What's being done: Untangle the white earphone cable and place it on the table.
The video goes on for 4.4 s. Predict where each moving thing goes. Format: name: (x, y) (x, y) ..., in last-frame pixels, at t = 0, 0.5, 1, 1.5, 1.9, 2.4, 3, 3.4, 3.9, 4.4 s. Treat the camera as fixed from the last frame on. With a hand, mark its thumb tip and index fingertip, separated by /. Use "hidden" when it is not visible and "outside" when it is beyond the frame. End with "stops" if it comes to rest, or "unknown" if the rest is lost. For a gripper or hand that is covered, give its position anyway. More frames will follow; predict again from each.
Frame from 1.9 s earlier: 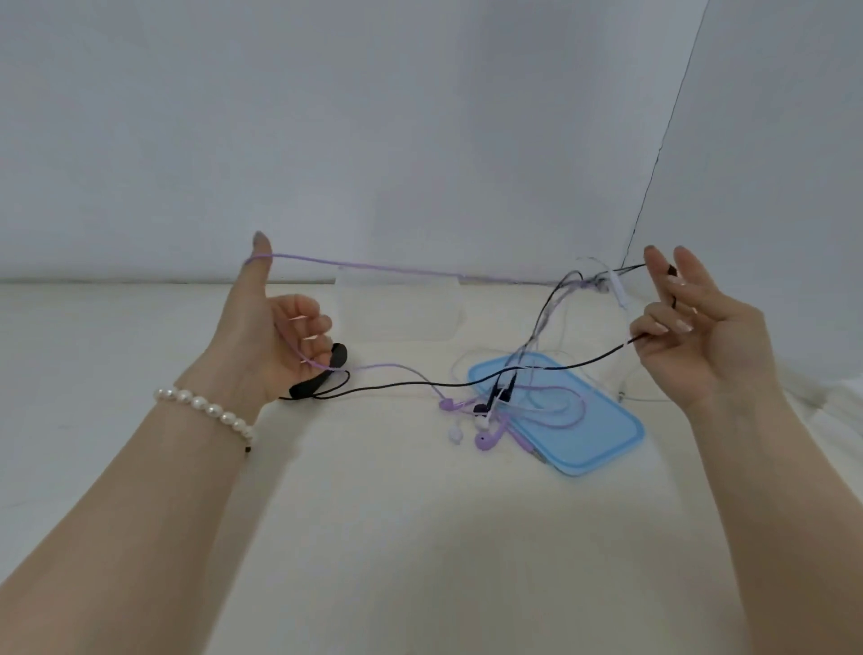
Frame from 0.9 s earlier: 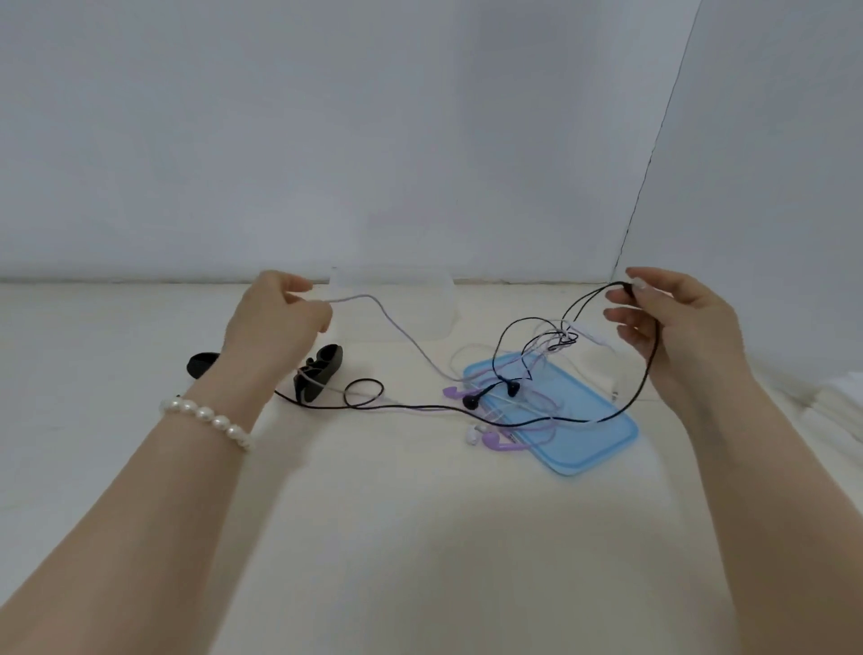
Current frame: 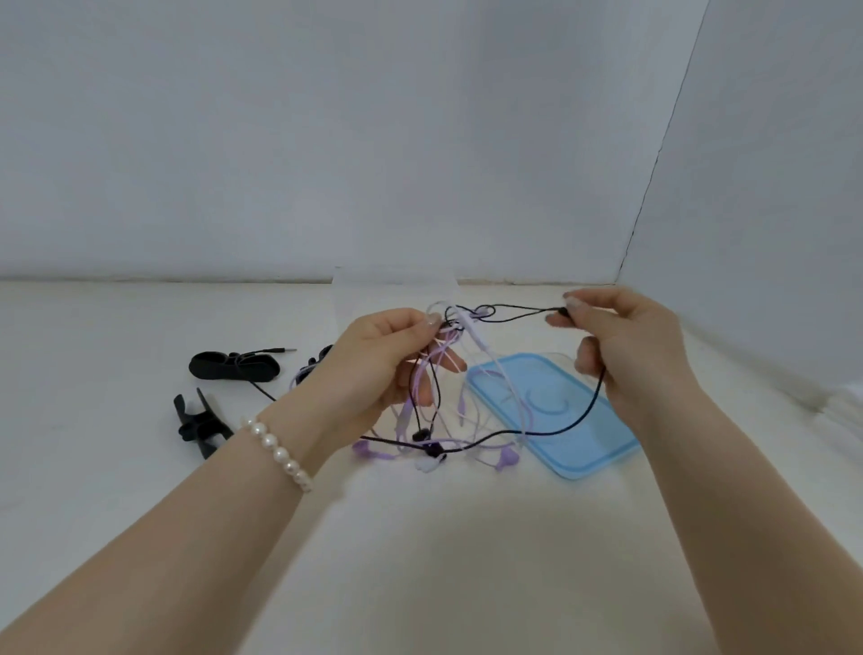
tangled black, purple and white earphones: (452, 371) (374, 345) (365, 343) (356, 333) (369, 359) (359, 351) (364, 332) (370, 366) (381, 365) (381, 348)
left hand: (437, 319)/(446, 345) (338, 261)/(340, 268) (316, 262)/(290, 282) (298, 268)/(262, 286) (311, 274)/(305, 289) (338, 279)/(363, 274) (282, 280)/(269, 288) (308, 294)/(300, 297) (348, 277)/(344, 275) (309, 283)/(284, 292)
right hand: (566, 299)/(565, 300) (563, 341)/(561, 358) (658, 299)/(591, 340) (606, 305)/(630, 303) (597, 393)/(574, 335) (413, 392)/(419, 403) (694, 320)/(712, 292) (643, 356)/(635, 319) (490, 434)/(467, 405) (732, 279)/(688, 305)

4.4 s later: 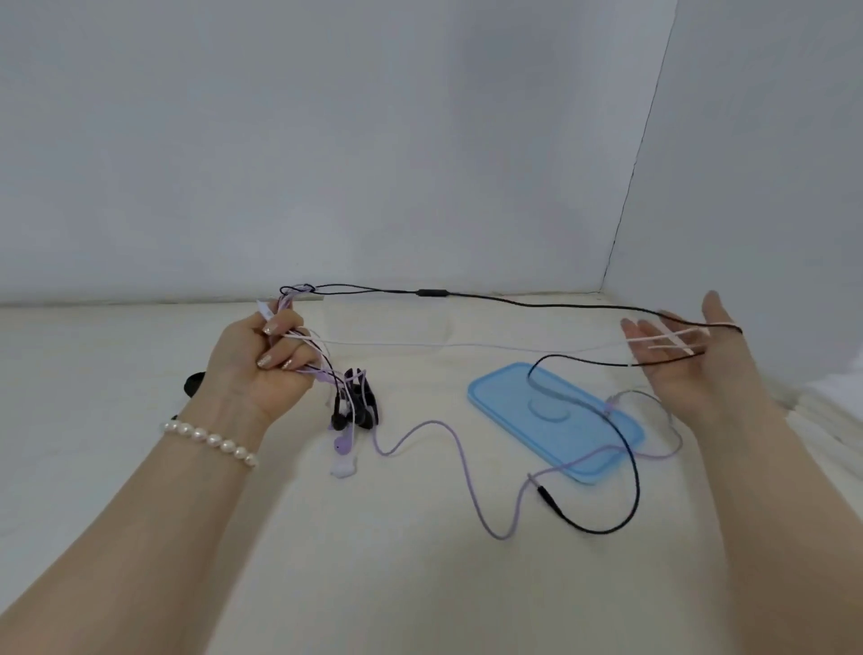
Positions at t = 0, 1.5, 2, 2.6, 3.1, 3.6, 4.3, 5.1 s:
tangled black, purple and white earphones: (371, 365) (456, 387) (461, 389) (480, 388) (488, 383) (473, 402) (460, 405) (463, 405)
left hand: (299, 305)/(275, 314) (412, 328)/(432, 344) (444, 405)/(432, 401) (361, 287)/(460, 347) (339, 329)/(363, 303) (442, 355)/(430, 319) (429, 357)/(445, 359) (446, 370)/(442, 383)
right hand: (702, 288)/(663, 314) (550, 275)/(552, 306) (583, 268)/(581, 299) (587, 270)/(581, 281) (606, 266)/(604, 285) (548, 271)/(541, 295) (516, 314)/(514, 343) (463, 347)/(470, 361)

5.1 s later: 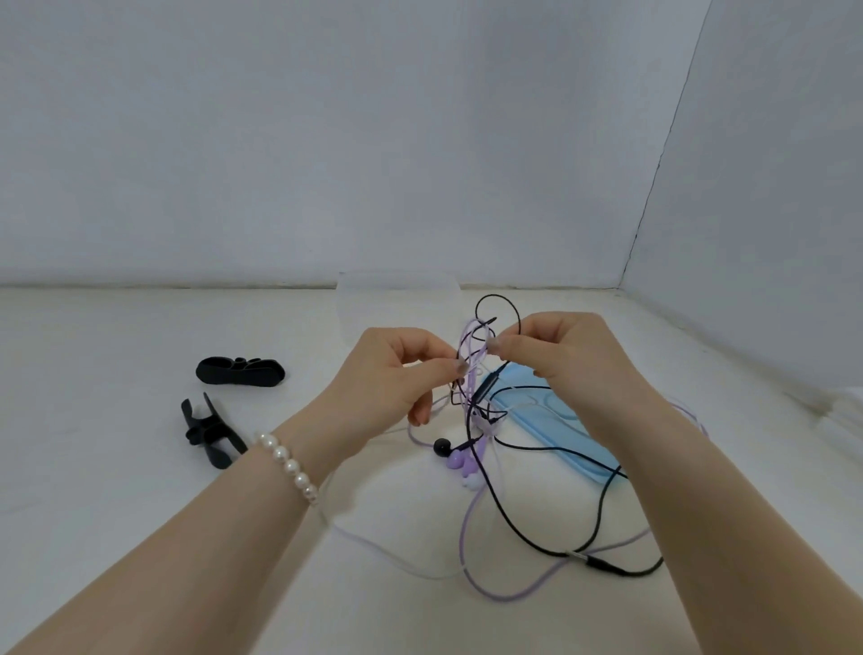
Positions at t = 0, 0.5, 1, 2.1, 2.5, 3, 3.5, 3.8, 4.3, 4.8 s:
tangled black, purple and white earphones: (479, 398) (473, 400) (456, 408) (411, 394) (415, 394) (440, 383) (419, 392) (415, 396) (460, 399) (499, 404)
left hand: (462, 362)/(457, 374) (449, 349)/(446, 355) (437, 327)/(436, 344) (376, 282)/(383, 281) (400, 291)/(392, 287) (356, 267)/(384, 301) (322, 242)/(440, 329) (340, 246)/(451, 322) (408, 323)/(458, 318) (465, 338)/(445, 301)
right hand: (480, 338)/(487, 352) (493, 348)/(490, 362) (514, 342)/(514, 353) (460, 413)/(438, 396) (450, 347)/(450, 362) (687, 250)/(672, 253) (674, 268)/(644, 298) (597, 331)/(590, 317) (491, 355)/(479, 356) (519, 333)/(508, 343)

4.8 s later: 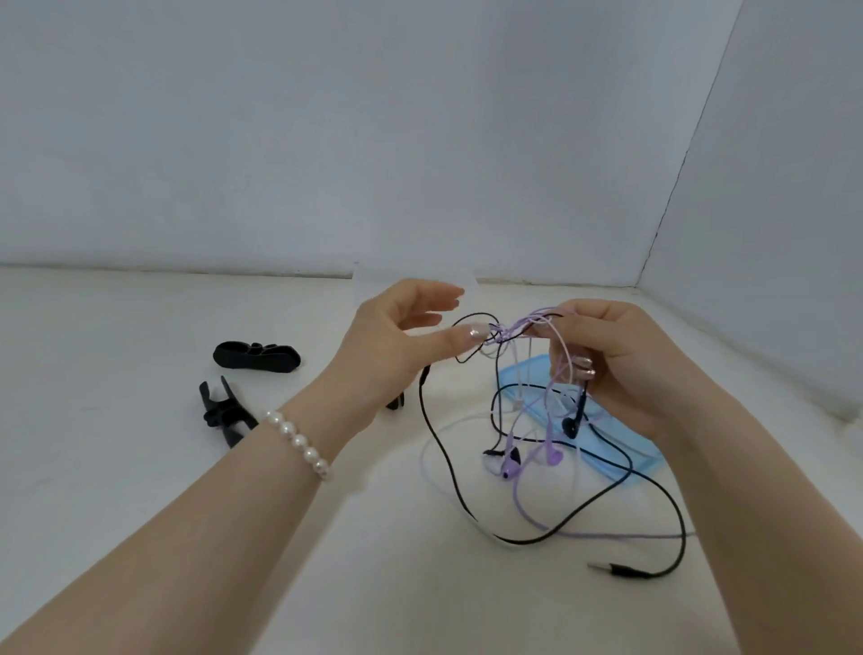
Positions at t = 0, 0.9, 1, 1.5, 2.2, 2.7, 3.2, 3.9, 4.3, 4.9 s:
tangled black, purple and white earphones: (519, 398) (515, 399) (518, 400) (539, 395) (516, 416) (494, 405) (486, 401) (488, 414) stops
left hand: (488, 331)/(467, 293) (408, 300)/(420, 316) (413, 307)/(423, 321) (453, 311)/(448, 351) (481, 361)/(481, 369) (442, 322)/(446, 337) (452, 336)/(460, 335) (497, 387)/(477, 379) (461, 328)/(479, 360) (476, 362)/(476, 367)
right hand: (541, 327)/(530, 337) (572, 324)/(566, 338) (583, 317)/(572, 330) (633, 256)/(566, 304) (556, 305)/(515, 348) (585, 327)/(599, 307) (647, 270)/(674, 262) (638, 291)/(643, 269) (609, 391)/(586, 348) (508, 353)/(504, 364)

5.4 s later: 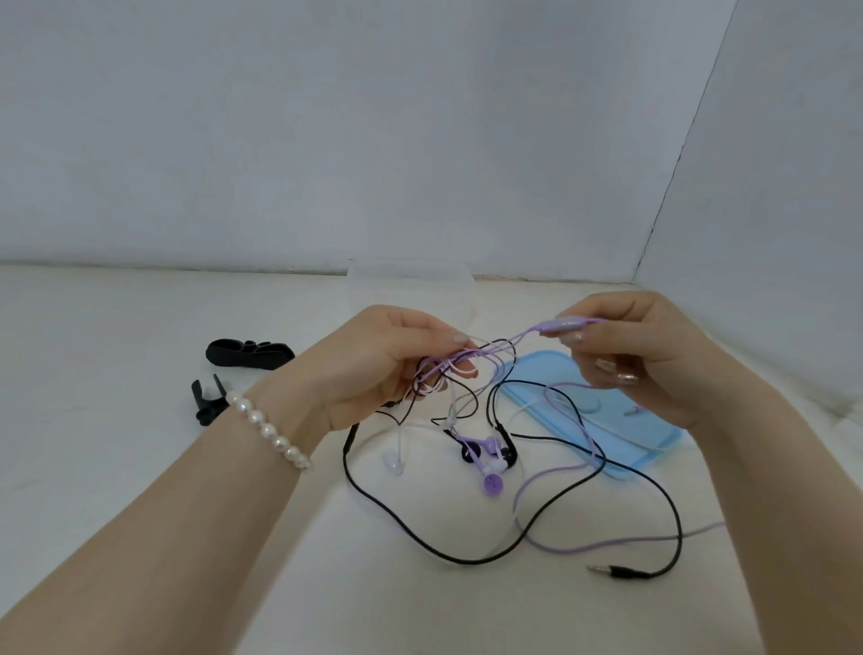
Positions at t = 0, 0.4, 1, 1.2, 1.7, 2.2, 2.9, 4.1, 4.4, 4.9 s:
tangled black, purple and white earphones: (485, 412) (488, 424) (498, 405) (502, 405) (490, 412) (480, 416) (485, 416) (494, 424) (498, 429) (504, 430)
left hand: (470, 348)/(481, 363) (475, 361)/(477, 371) (473, 366)/(455, 332) (509, 365)/(464, 339) (473, 342)/(449, 333) (471, 339)/(449, 339) (462, 346)/(454, 329) (495, 398)/(469, 374) (502, 354)/(492, 348) (492, 350)/(480, 370)
right hand: (556, 358)/(537, 337) (500, 373)/(493, 353) (565, 300)/(563, 312) (558, 302)/(553, 317) (514, 358)/(510, 362) (466, 381)/(489, 366) (481, 370)/(491, 364) (506, 371)/(500, 367) (513, 379)/(511, 372) (526, 372)/(522, 362)

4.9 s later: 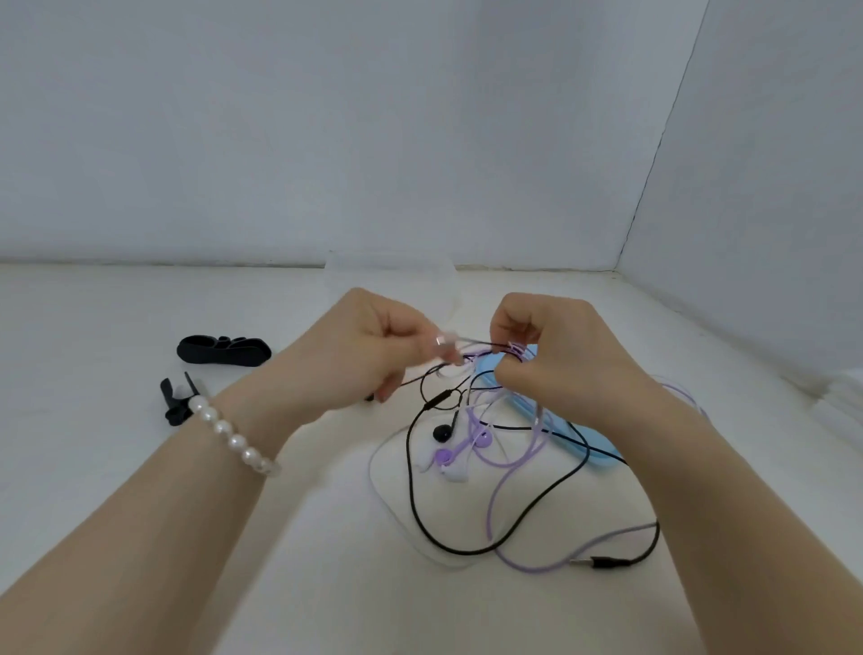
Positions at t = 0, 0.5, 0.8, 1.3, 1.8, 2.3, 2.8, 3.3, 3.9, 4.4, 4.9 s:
tangled black, purple and white earphones: (483, 421) (484, 404) (476, 405) (483, 415) (483, 413) (483, 424) (487, 425) (488, 426) (503, 405) (488, 416) (472, 413)
left hand: (469, 340)/(457, 361) (406, 301)/(396, 317) (399, 301)/(406, 311) (417, 312)/(400, 325) (395, 296)/(348, 317) (472, 360)/(417, 333) (452, 362)/(418, 333) (479, 369)/(440, 343) (472, 365)/(490, 323) (461, 345)/(456, 354) (441, 319)/(440, 330)
right hand: (505, 362)/(500, 352) (477, 351)/(486, 325) (483, 341)/(462, 329) (506, 357)/(489, 338) (495, 350)/(493, 331) (475, 359)/(467, 339) (482, 347)/(477, 322) (490, 345)/(491, 330) (523, 303)/(533, 286) (511, 331)/(504, 306) (439, 365)/(468, 358)

